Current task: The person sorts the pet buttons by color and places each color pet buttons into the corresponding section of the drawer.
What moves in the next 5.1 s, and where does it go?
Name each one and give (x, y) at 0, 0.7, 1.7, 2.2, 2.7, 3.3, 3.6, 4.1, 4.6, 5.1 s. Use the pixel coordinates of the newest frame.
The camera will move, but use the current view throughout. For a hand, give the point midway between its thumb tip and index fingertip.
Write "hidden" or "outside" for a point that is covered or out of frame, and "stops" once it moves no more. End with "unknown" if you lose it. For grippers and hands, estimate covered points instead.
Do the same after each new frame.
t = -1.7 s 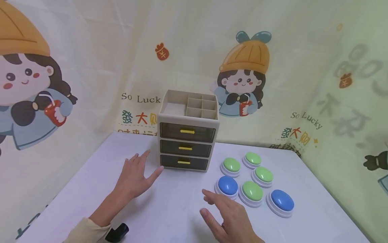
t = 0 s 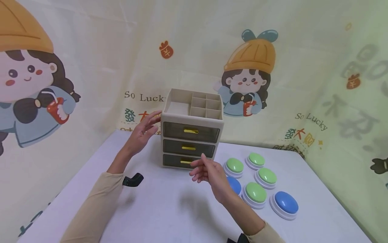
translucent gray drawer with yellow handle: (191, 132) (191, 132) (191, 131) (191, 133) (192, 139) (191, 138) (190, 139) (189, 145) (188, 149) (188, 150)
right hand: (194, 162) (191, 145) (192, 134) (193, 137) (193, 148) (191, 144) (189, 147) (187, 157) (185, 165) (179, 200)

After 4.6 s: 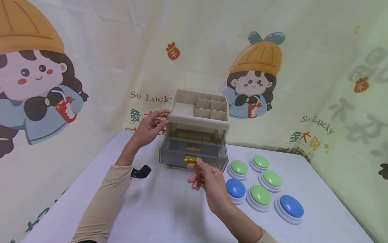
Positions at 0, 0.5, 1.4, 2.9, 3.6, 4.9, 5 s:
green pet button with white base: (259, 197) (259, 197) (259, 197) (258, 195) (258, 194) (257, 168) (254, 165)
right hand: (190, 165) (185, 200) (228, 196) (256, 190) (254, 189) (254, 165) (251, 162)

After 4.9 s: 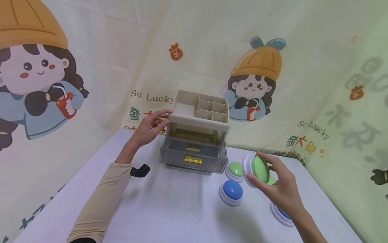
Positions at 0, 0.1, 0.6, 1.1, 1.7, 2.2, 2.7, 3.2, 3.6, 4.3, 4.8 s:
green pet button with white base: (256, 169) (253, 167) (247, 153) (237, 141) (220, 136) (204, 131) (191, 136) (182, 139) (182, 148) stops
right hand: (254, 167) (251, 164) (245, 150) (232, 140) (216, 131) (197, 128) (185, 131) (175, 137) (176, 135) (191, 133) (214, 125)

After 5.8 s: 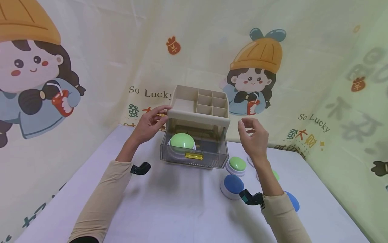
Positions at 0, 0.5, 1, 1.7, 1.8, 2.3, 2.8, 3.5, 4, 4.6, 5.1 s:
green pet button with white base: (236, 165) (236, 165) (236, 165) (236, 165) (236, 165) (237, 164) (238, 163) (243, 154) (245, 152) (249, 145) (247, 141)
right hand: (242, 121) (241, 135) (234, 148) (234, 162) (234, 163) (234, 164) (237, 160) (244, 152) (246, 151) (253, 141) (248, 139)

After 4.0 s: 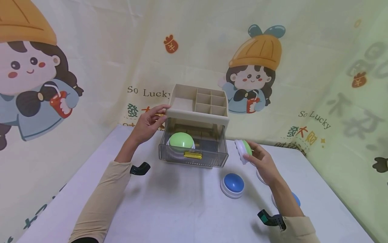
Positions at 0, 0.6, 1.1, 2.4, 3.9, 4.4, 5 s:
green pet button with white base: (244, 151) (248, 144) (245, 140) (219, 133) (207, 146) stops
right hand: (245, 149) (252, 139) (248, 137) (220, 131) (211, 135) (208, 153) (198, 176)

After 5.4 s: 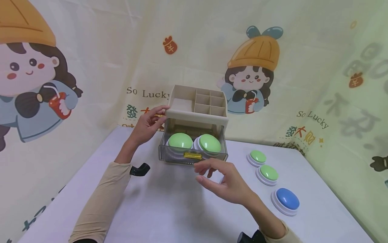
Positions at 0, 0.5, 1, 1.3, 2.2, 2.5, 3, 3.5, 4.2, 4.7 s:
translucent gray drawer with yellow handle: (193, 148) (193, 148) (193, 149) (193, 147) (195, 133) (195, 130) stops
right hand: (196, 177) (193, 171) (194, 162) (195, 159) (196, 140) (196, 134) (197, 131) (190, 144) (192, 148) (192, 149)

